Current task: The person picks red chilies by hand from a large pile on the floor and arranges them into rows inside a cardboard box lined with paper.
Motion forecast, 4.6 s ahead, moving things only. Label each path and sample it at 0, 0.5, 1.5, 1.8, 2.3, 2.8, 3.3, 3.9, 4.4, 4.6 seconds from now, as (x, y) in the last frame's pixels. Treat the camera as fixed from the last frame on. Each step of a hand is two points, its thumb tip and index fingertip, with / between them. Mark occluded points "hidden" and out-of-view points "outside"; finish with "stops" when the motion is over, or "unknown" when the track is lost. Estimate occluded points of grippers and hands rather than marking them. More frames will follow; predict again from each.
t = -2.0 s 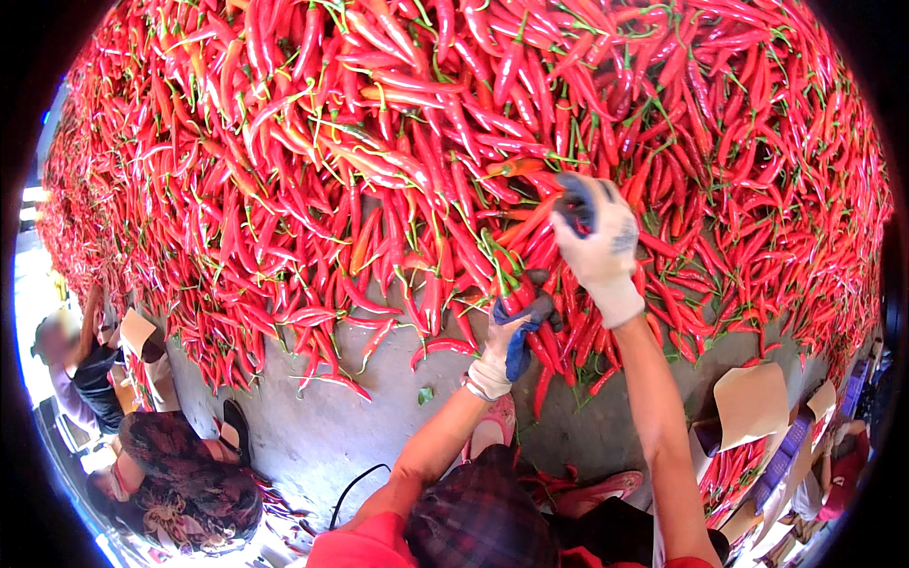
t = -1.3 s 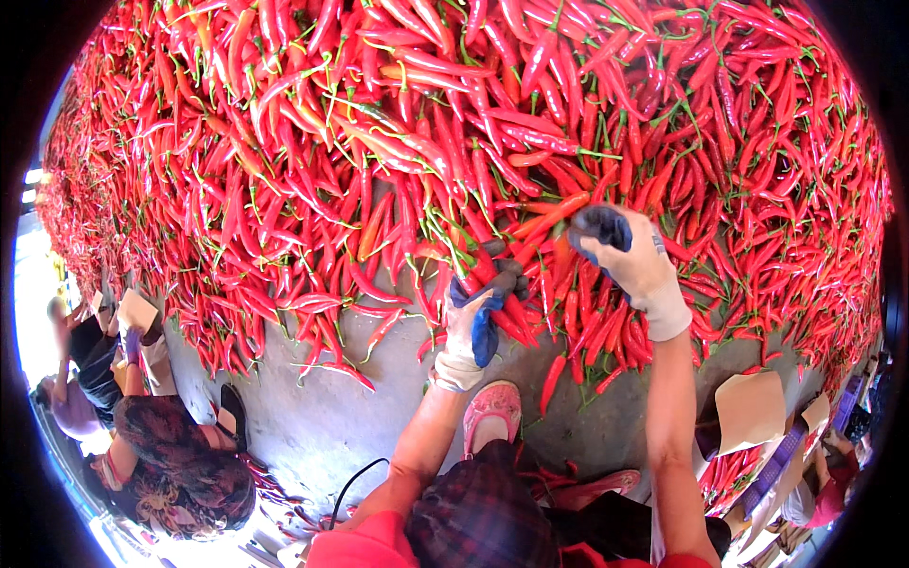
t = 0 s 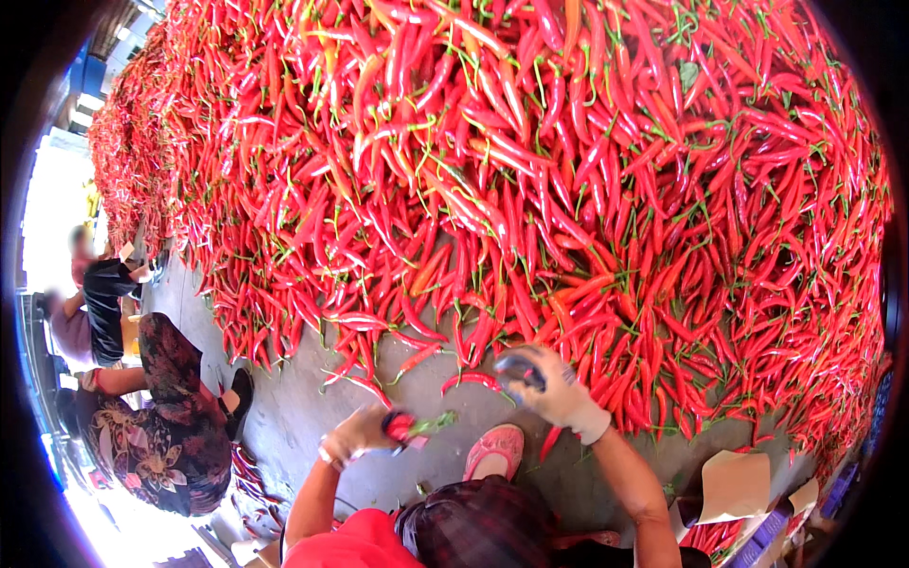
bunch of red chilies: (408, 427) (433, 297) (553, 158) (531, 299) (450, 362) (463, 400) (520, 372) stops
red chili: hidden hidden hidden hidden (667, 295) (538, 379) hidden hidden hidden hidden
left hand: (406, 447)/(410, 419) (438, 324)/(452, 288) (582, 178)/(560, 151) (545, 304)/(549, 294) (444, 393)/(451, 351) (464, 413)/(479, 399) (511, 373)/(538, 352) (520, 375)/(536, 352) (516, 370)/(534, 350) (525, 368)/(539, 347)
right hand: (510, 386)/(506, 361) (638, 83)/(668, 68) (614, 172)/(612, 188) (612, 281)/(612, 291) (662, 309)/(657, 294) (535, 401)/(547, 363) (595, 339)/(587, 307) (614, 296)/(601, 277) (602, 294)/(600, 271) (621, 183)/(619, 182)

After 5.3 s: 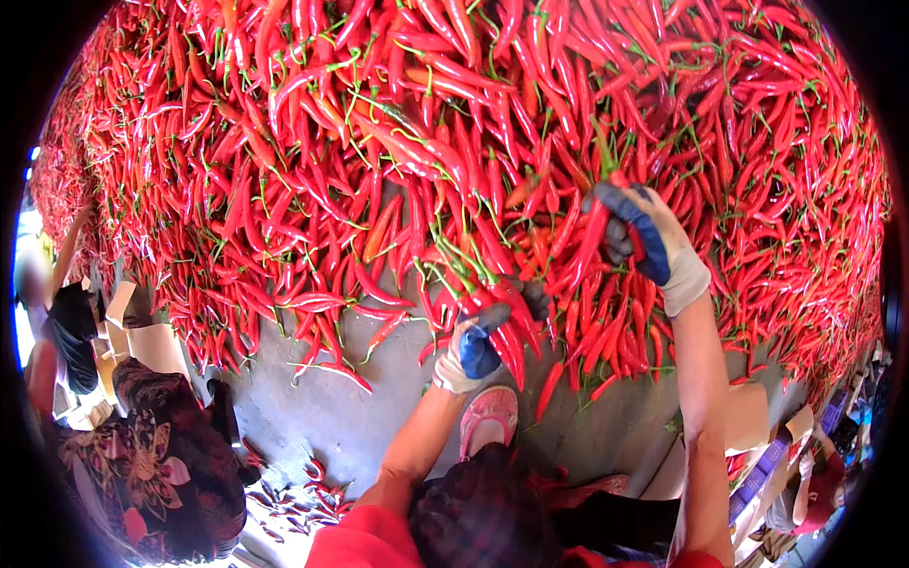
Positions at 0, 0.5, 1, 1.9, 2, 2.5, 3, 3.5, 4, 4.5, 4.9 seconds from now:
bunch of red chilies: (494, 310) (522, 339) (515, 317) (470, 322) (476, 322) (485, 323) (480, 323) (461, 323) (447, 325) (438, 321) (447, 321)
small bunch of red chilies: hidden hidden hidden hidden hidden (697, 216) (633, 245) (673, 305) (602, 294) (586, 253) (585, 281)
red chili with green stem: (594, 227) (579, 326) hidden hidden hidden hidden hidden hidden hidden hidden hidden
left hand: (496, 311)/(523, 281) (504, 346)/(543, 322) (517, 309)/(548, 293) (444, 332)/(477, 280) (449, 332)/(485, 280) (477, 326)/(498, 278) (463, 323)/(491, 276) (435, 323)/(456, 273) (427, 327)/(441, 271) (417, 326)/(425, 272) (426, 325)/(440, 273)
right hand: (611, 188)/(594, 200) (605, 297)/(577, 292) (549, 468)/(551, 449) (599, 263)/(594, 237) (562, 241)/(549, 214) (687, 223)/(687, 214) (604, 247)/(616, 226) (689, 286)/(680, 277) (579, 300)/(602, 276) (579, 263)/(575, 244) (613, 259)/(590, 245)

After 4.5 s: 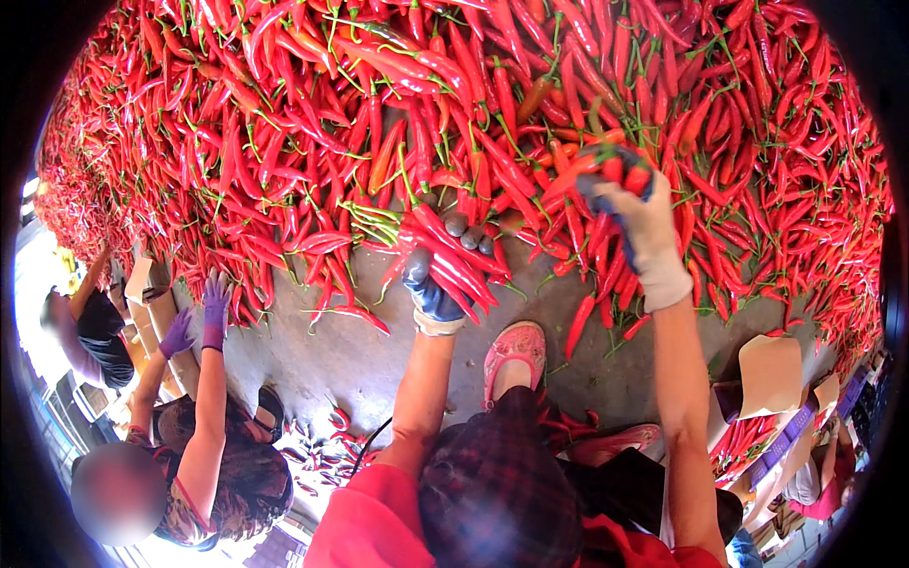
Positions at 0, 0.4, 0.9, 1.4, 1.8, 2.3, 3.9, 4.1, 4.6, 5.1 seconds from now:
bunch of red chilies: (447, 253) (457, 253) (416, 255) (408, 252) (579, 264) (655, 349) (718, 480) stops
small bunch of red chilies: (608, 170) (609, 203) (560, 177) (526, 203) (653, 275) (671, 369) (741, 475) stops
left hand: (419, 258)/(427, 199) (429, 256)/(443, 199) (383, 265)/(413, 222) (387, 258)/(404, 204) (579, 281)/(587, 246) (635, 359)/(644, 338) (690, 475)/(688, 473) (692, 475)/(682, 476) (704, 490)/(713, 489) (697, 485)/(717, 476)
right hand: (599, 179)/(594, 160) (639, 176)/(611, 160) (531, 181)/(522, 172) (530, 207)/(500, 168) (679, 209)/(646, 216) (661, 370)/(674, 352) (728, 486)/(738, 480) (707, 508)/(715, 506) (675, 503)/(685, 504) (682, 484)/(700, 491)

